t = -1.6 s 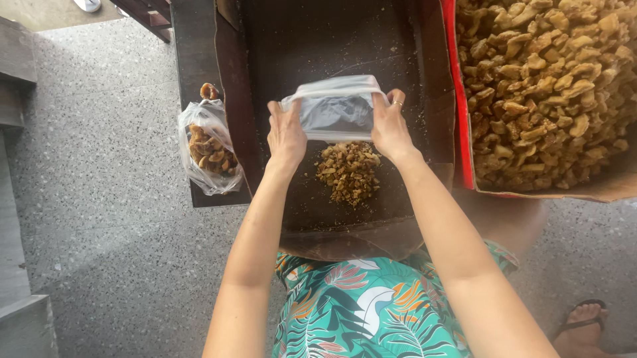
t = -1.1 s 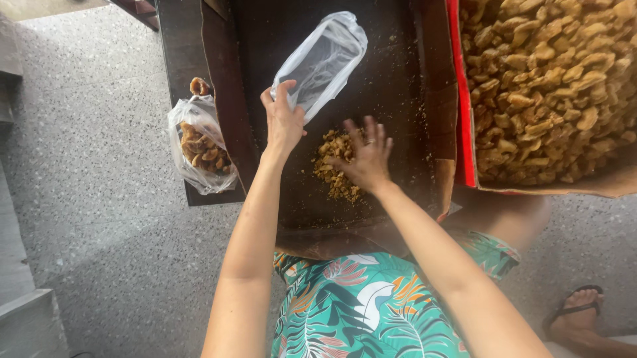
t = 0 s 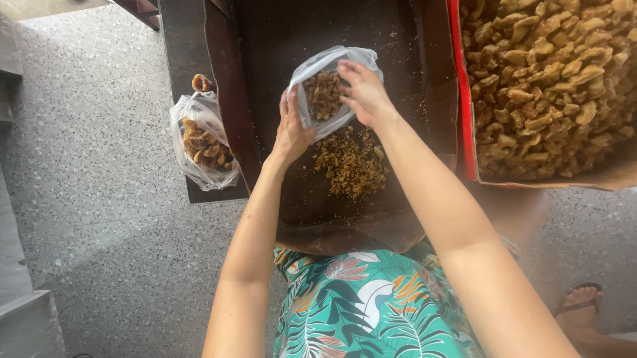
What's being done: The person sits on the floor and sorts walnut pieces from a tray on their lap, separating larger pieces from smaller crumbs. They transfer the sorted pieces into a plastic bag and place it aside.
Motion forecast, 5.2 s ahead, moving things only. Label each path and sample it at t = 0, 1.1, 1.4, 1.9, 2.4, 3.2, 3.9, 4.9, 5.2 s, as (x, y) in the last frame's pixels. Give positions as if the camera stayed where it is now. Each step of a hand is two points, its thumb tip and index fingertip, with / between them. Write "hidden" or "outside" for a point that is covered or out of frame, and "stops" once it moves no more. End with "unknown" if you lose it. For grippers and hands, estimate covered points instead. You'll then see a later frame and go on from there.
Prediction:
translucent white plastic bag: (331, 89) (341, 90) (339, 86) (339, 87) (334, 94) (310, 95) (337, 73) (331, 77) (331, 77)
pile of small walnut crumbs: (350, 164) (343, 155) (342, 162) (346, 161) (335, 161) (347, 171) (340, 168) (349, 158) (351, 159)
left hand: (311, 130)/(293, 81) (312, 137)/(311, 91) (313, 138)/(308, 90) (315, 131)/(311, 90) (332, 113)/(334, 109) (450, 52)/(464, 13) (304, 97)/(284, 68) (339, 183)/(330, 141) (345, 168)/(345, 142)
right hand: (341, 67)/(338, 63) (342, 169)/(338, 160) (338, 108)/(337, 106) (376, 108)/(371, 101) (327, 171)/(338, 137) (352, 157)/(353, 141) (331, 137)/(334, 117) (364, 171)/(366, 130) (363, 163)/(349, 143)

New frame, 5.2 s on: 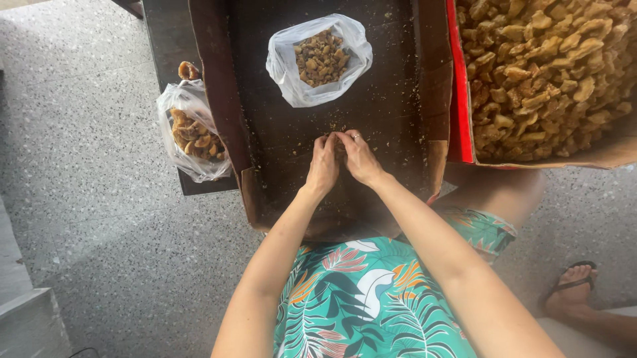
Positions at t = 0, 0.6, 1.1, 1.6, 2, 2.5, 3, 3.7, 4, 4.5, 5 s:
pile of small walnut crumbs: (338, 147) (317, 58) stops
left hand: (334, 156)/(332, 130) (304, 61)/(310, 42) (297, 75)/(301, 55) (308, 169)/(310, 145) (313, 172)/(311, 140) (301, 154)/(295, 137) (309, 152)/(302, 138) stops
right hand: (351, 151)/(337, 131) (330, 53)/(314, 36) (342, 73)/(330, 60) (336, 142)/(339, 124) (347, 118)/(351, 98) (340, 141)/(334, 135) (338, 147)/(334, 140) (352, 162)/(335, 142) (346, 157)/(337, 148) (339, 129)/(334, 119) (320, 37)/(317, 38)

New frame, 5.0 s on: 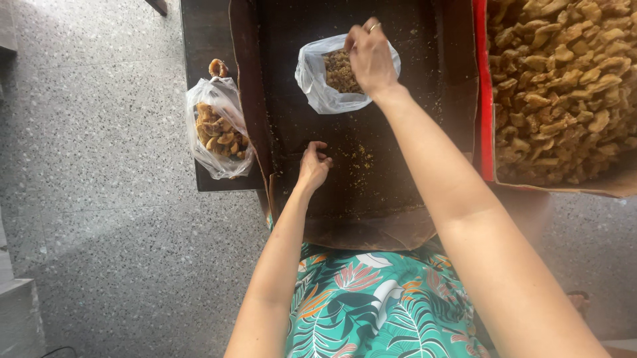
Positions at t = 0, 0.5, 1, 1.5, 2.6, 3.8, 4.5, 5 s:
translucent white plastic bag: (343, 74) (343, 74) (343, 74) (343, 74) (343, 74) (345, 69) (245, 28) outside
left hand: (328, 160)/(324, 147) (329, 159)/(324, 145) (329, 159)/(324, 145) (328, 159)/(323, 145) (326, 156)/(322, 142) (326, 72)/(284, 49) unknown
right hand: (355, 53)/(352, 53) (377, 114)/(373, 111) (355, 162)/(355, 155) (366, 155)/(360, 153) (354, 189)/(354, 172) (352, 68)/(342, 56) (379, 115)/(382, 85) (372, 172)/(369, 137)

